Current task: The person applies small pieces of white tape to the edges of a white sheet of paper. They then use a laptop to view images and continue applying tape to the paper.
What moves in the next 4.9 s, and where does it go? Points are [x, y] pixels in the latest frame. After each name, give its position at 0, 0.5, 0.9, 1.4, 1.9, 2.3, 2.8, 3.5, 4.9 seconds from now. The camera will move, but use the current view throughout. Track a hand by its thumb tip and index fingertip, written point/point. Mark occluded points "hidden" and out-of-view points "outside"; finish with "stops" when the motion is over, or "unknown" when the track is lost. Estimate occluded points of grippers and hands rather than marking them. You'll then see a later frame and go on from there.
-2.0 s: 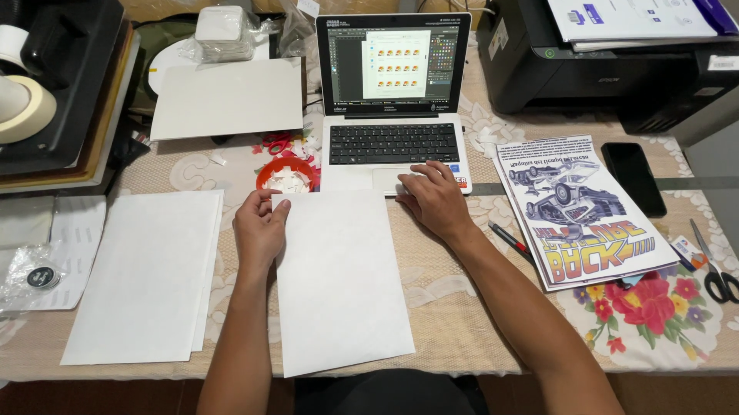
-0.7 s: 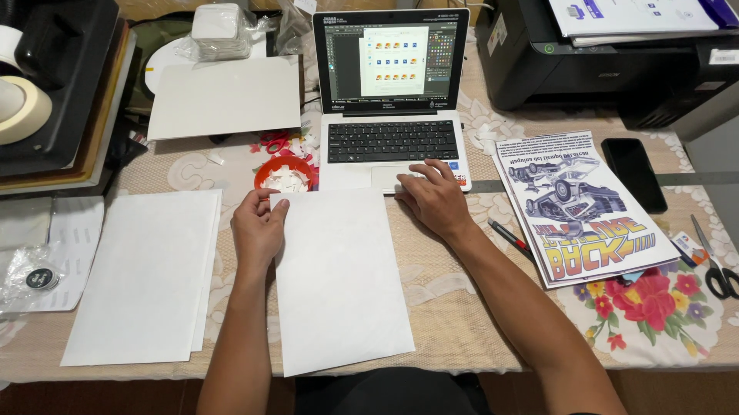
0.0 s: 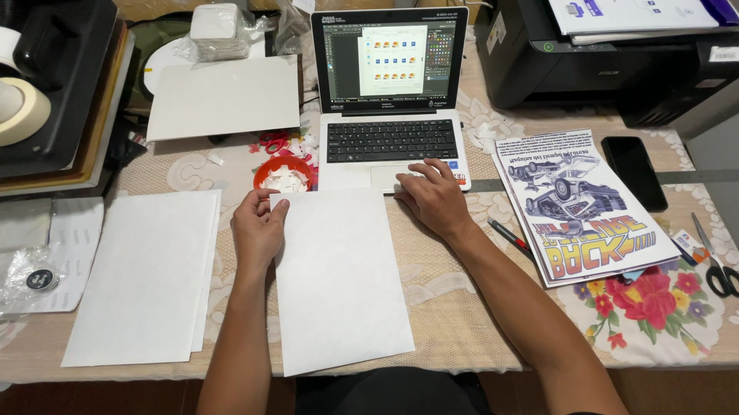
white sheet of paper: [341, 280] [341, 280] [341, 280] [341, 280] [341, 280] [341, 280] [343, 261] [393, 276] [389, 280]
left hand: [282, 205]/[276, 195] [282, 204]/[276, 195] [281, 205]/[275, 195] [282, 204]/[275, 196] [282, 204]/[276, 196] [281, 205]/[276, 196] [276, 185]/[269, 177] [343, 204]/[336, 196] [337, 210]/[336, 194]
right hand: [396, 190]/[398, 178] [396, 191]/[397, 178] [395, 190]/[397, 177] [393, 191]/[392, 172] [394, 191]/[392, 170] [394, 192]/[393, 170] [406, 202]/[408, 177] [442, 264]/[450, 239] [360, 219]/[357, 193]

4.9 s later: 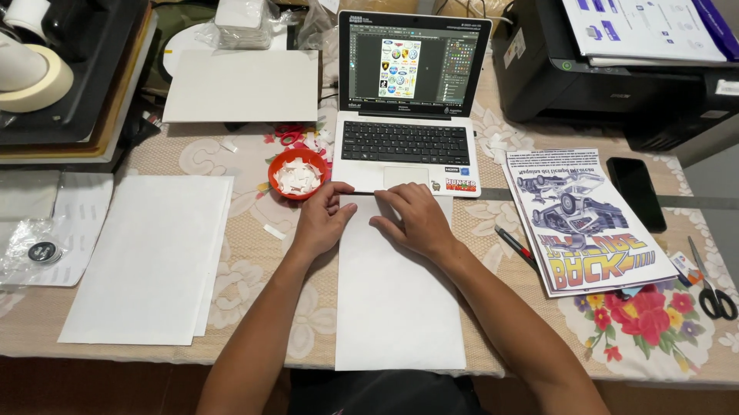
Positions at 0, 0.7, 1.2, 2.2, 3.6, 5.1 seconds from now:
left hand: [352, 207]/[352, 191] [347, 207]/[343, 196] [346, 206]/[339, 192] [353, 215]/[346, 198] [275, 165]/[266, 169] [295, 178]/[295, 178]

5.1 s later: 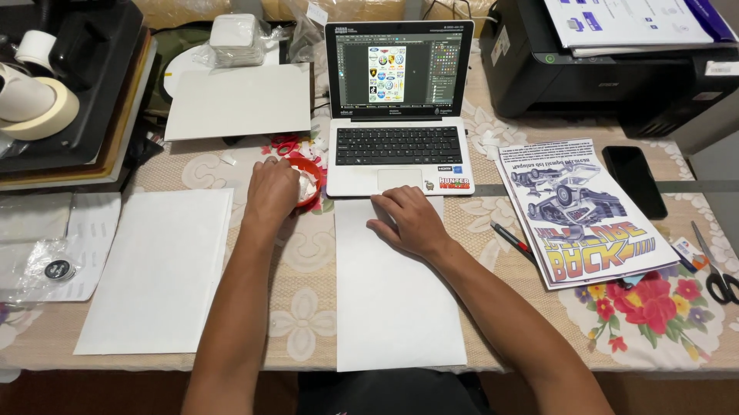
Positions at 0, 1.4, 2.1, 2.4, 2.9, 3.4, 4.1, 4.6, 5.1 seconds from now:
left hand: [293, 186]/[292, 187] [365, 206]/[362, 202] [373, 207]/[364, 198] [370, 207]/[366, 205] [368, 206]/[365, 204] [369, 208]/[366, 203] [382, 216]/[370, 206] [372, 209]/[372, 207] [370, 210]/[370, 209]

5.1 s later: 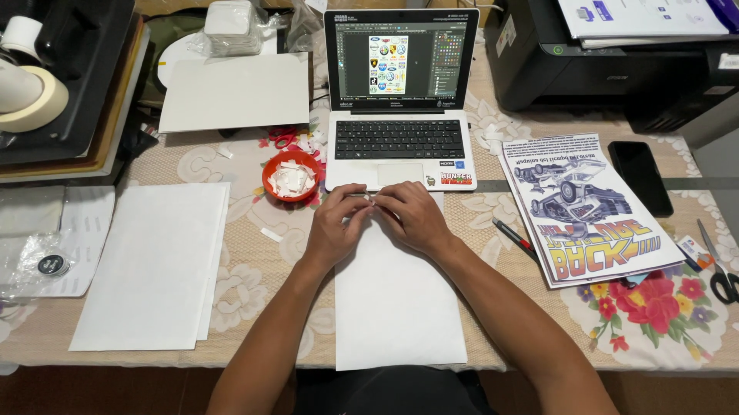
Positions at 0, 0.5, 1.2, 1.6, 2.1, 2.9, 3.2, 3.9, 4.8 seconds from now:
small piece of white tape: [371, 198] [373, 195] [370, 198] [371, 199] [375, 193] [372, 187] [368, 186] [360, 184] hidden
left hand: [371, 207]/[370, 205] [333, 187]/[334, 188] [246, 156]/[244, 150] [297, 140]/[293, 118] [363, 202]/[346, 181] [365, 205]/[363, 203] [359, 206]/[360, 202] [361, 198]/[356, 197] [351, 200]/[346, 186]
right hand: [378, 208]/[370, 200] [379, 205]/[375, 197] [377, 207]/[373, 196] [378, 207]/[373, 196] [382, 203]/[377, 190] [382, 189]/[367, 181] [379, 191]/[365, 186] [368, 203]/[354, 178] [364, 225]/[346, 199]

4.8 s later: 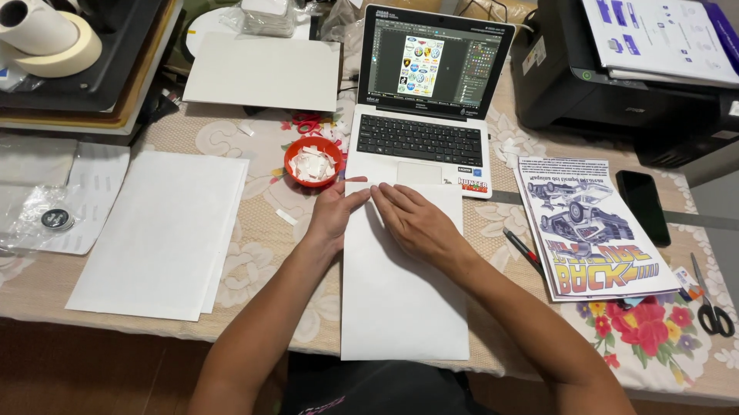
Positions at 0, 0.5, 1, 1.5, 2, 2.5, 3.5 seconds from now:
left hand: [372, 192]/[367, 178] [370, 193]/[357, 177] [366, 201]/[351, 183] [366, 198]/[342, 185] [366, 211]/[346, 195] [359, 213]/[345, 196] [355, 206]/[343, 201]
right hand: [386, 217]/[372, 190] [393, 198]/[389, 164] [379, 194]/[376, 175] [363, 177]/[361, 158] [328, 169]/[334, 158] [332, 160]/[335, 158] [325, 157]/[330, 156]

